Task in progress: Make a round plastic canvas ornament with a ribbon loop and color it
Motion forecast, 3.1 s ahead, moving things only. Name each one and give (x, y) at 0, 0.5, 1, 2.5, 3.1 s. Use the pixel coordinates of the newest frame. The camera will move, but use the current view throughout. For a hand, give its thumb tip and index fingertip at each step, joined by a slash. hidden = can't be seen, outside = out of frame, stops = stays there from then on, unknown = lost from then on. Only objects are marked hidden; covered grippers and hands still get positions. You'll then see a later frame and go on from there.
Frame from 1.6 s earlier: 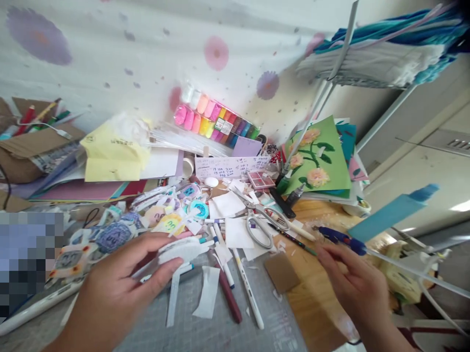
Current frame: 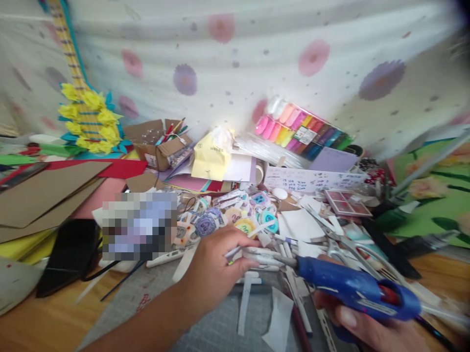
blue hot glue gun: (356, 290) (354, 282) (366, 292) hidden hidden
right hand: (337, 310)/(320, 266) (327, 307)/(316, 282) (326, 295)/(343, 315) unknown

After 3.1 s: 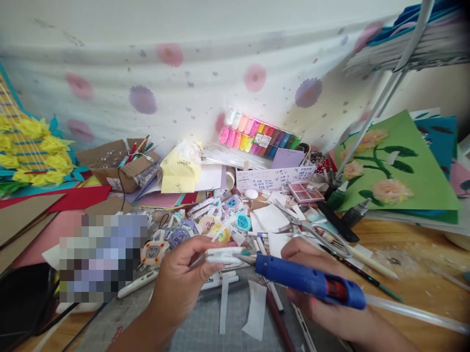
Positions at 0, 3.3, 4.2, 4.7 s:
round white plastic canvas ornament with ribbon loop: (224, 256) (218, 243) (215, 239) (212, 237)
blue hot glue gun: (310, 281) outside (449, 310) (449, 310)
left hand: (223, 258)/(220, 250) (214, 247)/(210, 236) unknown
right hand: (287, 287)/(284, 287) (460, 316)/outside (249, 280)/(243, 289) (290, 219)/(283, 219)

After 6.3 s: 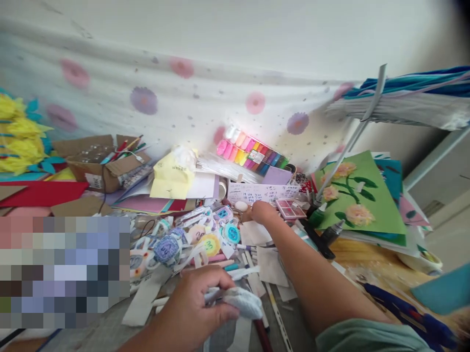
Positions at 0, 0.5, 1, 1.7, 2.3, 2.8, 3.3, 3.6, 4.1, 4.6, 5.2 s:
round white plastic canvas ornament with ribbon loop: (242, 302) (247, 308) (235, 288) (237, 297) (235, 299) (232, 285) (228, 278) (227, 276) (224, 274) (213, 263) (218, 260)
long thin needle: hidden hidden (269, 226) (284, 223) (299, 220) (335, 215) (329, 262) (329, 249) (297, 244) (240, 272) (243, 259)
left hand: (236, 309)/(234, 305) (247, 322)/(242, 305) (234, 290)/(232, 281) (234, 302)/(235, 288) (235, 305)/(235, 289) (229, 293)/(227, 279) (223, 282)/(222, 270) (223, 285)/(223, 269) (224, 277)/(219, 270) (221, 266)/(217, 263) (221, 262)/(219, 259)
right hand: (251, 212)/(253, 207) (246, 207)/(248, 205) (261, 235)/(266, 235) (269, 229)/(279, 232) (280, 230)/(290, 234) (298, 239)/(303, 243) (290, 281)/(295, 295) (315, 299)/(315, 305) (283, 300)/(288, 303) (244, 292)/(250, 304) (248, 269)/(249, 280)

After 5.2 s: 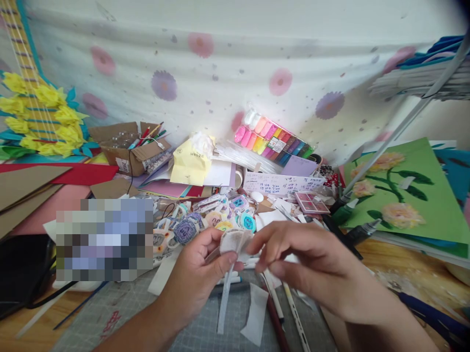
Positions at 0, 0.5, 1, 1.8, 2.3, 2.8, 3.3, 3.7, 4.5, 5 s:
round white plastic canvas ornament with ribbon loop: (235, 246) (238, 248) (239, 252) (241, 255) (238, 258) (239, 259) (240, 259) (243, 259) (244, 262) (243, 264)
long thin needle: (266, 250) (280, 226) (279, 228) (275, 232) (272, 237) (273, 230) (272, 237) (271, 237) (271, 235) (275, 231)
left hand: (239, 250)/(236, 246) (238, 251)/(235, 246) (238, 256)/(235, 255) (238, 260)/(239, 255) (238, 263)/(241, 257) (238, 265)/(242, 257) (239, 265)/(242, 257) (238, 265)/(243, 258) (242, 266)/(241, 266) (242, 266)/(238, 269)
right hand: (270, 261)/(273, 274) (261, 237)/(259, 235) (256, 240)/(253, 239) (257, 248)/(256, 247) (250, 253)/(251, 253) (255, 248)/(252, 251) (255, 251)/(249, 250) (261, 247)/(259, 245) (261, 247)/(259, 245) (257, 248)/(255, 253)

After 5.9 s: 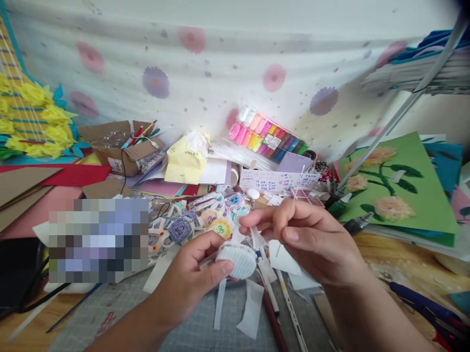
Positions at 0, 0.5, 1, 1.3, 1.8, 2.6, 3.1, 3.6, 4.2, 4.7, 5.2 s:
round white plastic canvas ornament with ribbon loop: (236, 261) (233, 259) (228, 255) (230, 256) (228, 255) (226, 251) (223, 253) (215, 245) (214, 241) (218, 248) (227, 239)
long thin needle: (283, 233) (279, 239) (280, 242) (290, 230) (274, 232) (270, 227) (269, 226) (241, 241) (244, 242) (240, 242) (267, 252)
left hand: (234, 260)/(231, 260) (227, 258)/(227, 255) (223, 254)/(221, 250) (221, 258)/(220, 254) (220, 257)/(219, 255) (220, 251)/(218, 254) (224, 249)/(223, 240) (221, 245)/(218, 246) (218, 238)/(220, 230) (219, 239)/(220, 246) (224, 233)/(229, 233)
right hand: (282, 236)/(285, 242) (273, 251)/(271, 258) (275, 254)/(269, 259) (261, 242)/(254, 241) (252, 243)/(245, 242) (253, 235)/(248, 235) (254, 232)/(252, 232) (230, 247)/(225, 251) (231, 246)/(229, 249) (230, 246)/(230, 249) (258, 256)/(259, 258)

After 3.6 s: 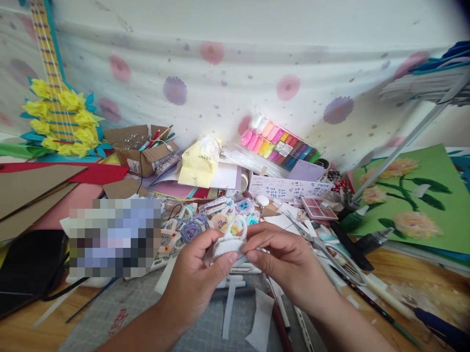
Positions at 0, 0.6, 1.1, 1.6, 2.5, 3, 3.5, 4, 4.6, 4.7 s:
round white plastic canvas ornament with ribbon loop: (228, 250) (227, 246) (232, 254) (239, 245) (244, 249) (222, 228) (231, 235) (229, 244) (233, 245) (234, 246)
long thin needle: (257, 248) (260, 249) (255, 249) (282, 261) (281, 255) (285, 233) hidden hidden hidden hidden
narrow white ribbon strip: (229, 308) (229, 308) (229, 308) (229, 308) (229, 308) (229, 308) (224, 313) (253, 249) (261, 256) (255, 259)
left hand: (234, 251)/(231, 251) (232, 243)/(233, 235) (233, 244)/(233, 251) (237, 238)/(241, 238) (242, 247)/(241, 244) (228, 232)/(226, 227) (236, 243)/(231, 240) (232, 240)/(235, 232) (239, 241)/(242, 233) (240, 241)/(242, 234)
right hand: (246, 253)/(241, 257) (247, 253)/(245, 255) (245, 253)/(245, 255) (273, 265)/(274, 267) (277, 253)/(277, 259) (279, 240)/(273, 238) (240, 295)/(235, 310) (263, 251)/(263, 250) (258, 266)/(257, 252) (260, 263)/(262, 260)

